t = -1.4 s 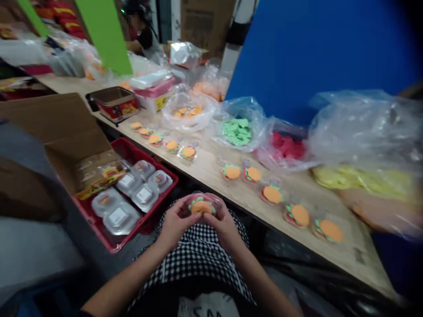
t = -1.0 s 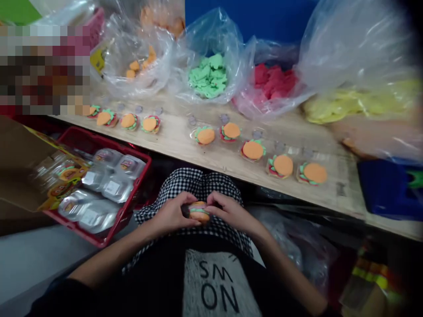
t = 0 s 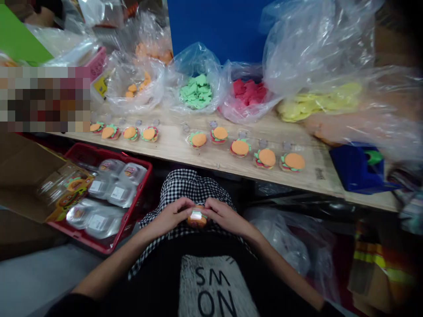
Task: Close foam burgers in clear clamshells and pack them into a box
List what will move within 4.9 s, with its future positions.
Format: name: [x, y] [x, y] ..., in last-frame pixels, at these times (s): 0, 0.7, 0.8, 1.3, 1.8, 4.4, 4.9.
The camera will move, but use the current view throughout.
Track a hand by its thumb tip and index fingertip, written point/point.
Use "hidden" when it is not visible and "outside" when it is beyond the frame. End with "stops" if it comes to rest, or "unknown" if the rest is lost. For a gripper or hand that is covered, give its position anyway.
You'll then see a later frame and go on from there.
foam burger in clear clamshell: [196, 217] [187, 213] [188, 206] [188, 191] [179, 194] [168, 227] [167, 227]
left hand: [192, 210]/[194, 210] [190, 218]/[192, 207] [189, 205]/[191, 198] [182, 194]/[180, 188] [177, 186]/[179, 188] [161, 216]/[163, 216] [160, 215]/[162, 217]
right hand: [202, 211]/[208, 215] [187, 202]/[195, 209] [193, 194]/[197, 202] [192, 183]/[195, 188] [180, 192]/[186, 193] unknown

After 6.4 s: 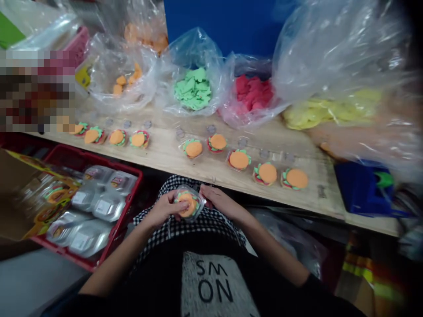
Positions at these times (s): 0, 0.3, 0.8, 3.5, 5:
foam burger in clear clamshell: [188, 204] [193, 198] [186, 195] [185, 218] [183, 215]
left hand: [188, 205]/[190, 200] [197, 202]/[194, 192] [191, 200]/[187, 188] [185, 203]/[185, 203] [185, 205]/[184, 208]
right hand: [200, 188]/[204, 202] [205, 184]/[206, 188] [199, 187]/[197, 186] [179, 216]/[179, 218] [204, 206]/[203, 203]

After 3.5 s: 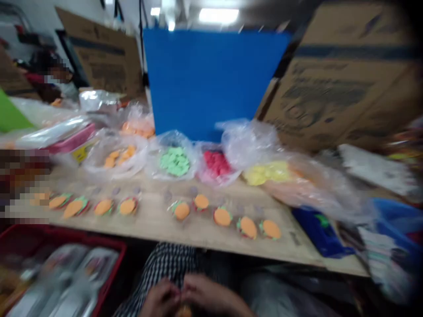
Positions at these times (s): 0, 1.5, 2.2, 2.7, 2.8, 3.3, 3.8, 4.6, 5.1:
foam burger in clear clamshell: [184, 309] [182, 305] [190, 298] [193, 300] [195, 297] [195, 308] [193, 311] stops
left hand: [182, 284]/[182, 283] [182, 286]/[181, 293] [190, 277]/[184, 283] [192, 280]/[185, 284] [194, 279]/[187, 284] [196, 290]/[194, 293] [196, 292]/[192, 297] [193, 291]/[193, 296] [191, 291]/[190, 294]
right hand: [178, 306]/[177, 311] [204, 282]/[203, 279] [340, 236]/[350, 242] [357, 249]/[361, 257] [356, 251]/[362, 260] [237, 274]/[228, 265] [196, 293]/[191, 282] [196, 294]/[200, 297] [193, 291]/[203, 298]

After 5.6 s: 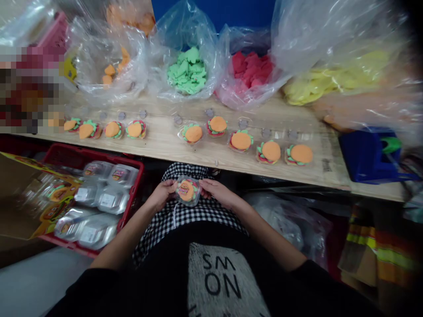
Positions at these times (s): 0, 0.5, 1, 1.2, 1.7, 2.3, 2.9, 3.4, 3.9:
foam burger in clear clamshell: [188, 190] [190, 194] [183, 199] [184, 203] [175, 202] [175, 193] [172, 183] [169, 163] [179, 184]
left hand: [180, 184]/[178, 187] [183, 199]/[183, 187] [180, 189]/[181, 189] [180, 193]/[180, 196] [168, 195]/[168, 198] [174, 197]/[173, 179] [170, 180]/[168, 171] [164, 161]/[158, 156] [179, 190]/[170, 169]
right hand: [199, 181]/[201, 191] [194, 185]/[200, 188] [182, 194]/[189, 196] [181, 198]/[186, 201] [181, 198]/[186, 201] [177, 179]/[183, 183] [179, 179]/[186, 186] [173, 175]/[177, 178] [192, 186]/[196, 190]

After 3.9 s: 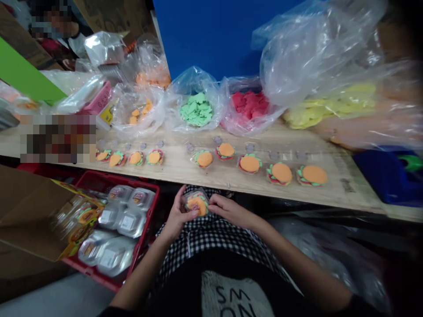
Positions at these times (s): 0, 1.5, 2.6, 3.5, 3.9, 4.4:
foam burger in clear clamshell: [196, 205] [196, 225] [186, 214] [189, 226] [190, 226] [195, 228]
left hand: [197, 211]/[187, 191] [197, 221]/[200, 219] [186, 218]/[184, 199] [193, 238]/[190, 219] [187, 226]/[187, 218] [193, 229]/[192, 230]
right hand: [209, 208]/[212, 211] [199, 219]/[201, 221] [194, 202]/[200, 208] [193, 222]/[196, 221] [196, 222]/[198, 221] [197, 226]/[202, 228]

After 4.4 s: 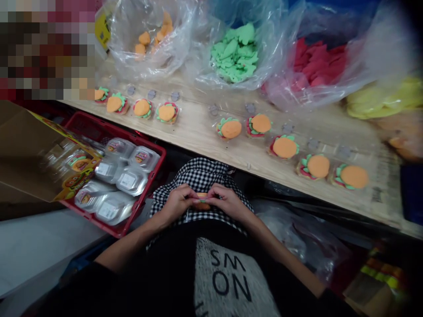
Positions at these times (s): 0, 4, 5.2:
foam burger in clear clamshell: [202, 201] [42, 167] hidden
foam burger in clear clamshell: [167, 112] [167, 112] [185, 119]
left hand: [199, 201]/[197, 202] [48, 157]/[31, 159] [176, 90]/[173, 97]
right hand: [205, 200]/[210, 203] [198, 183]/[200, 184] [190, 128]/[190, 128]

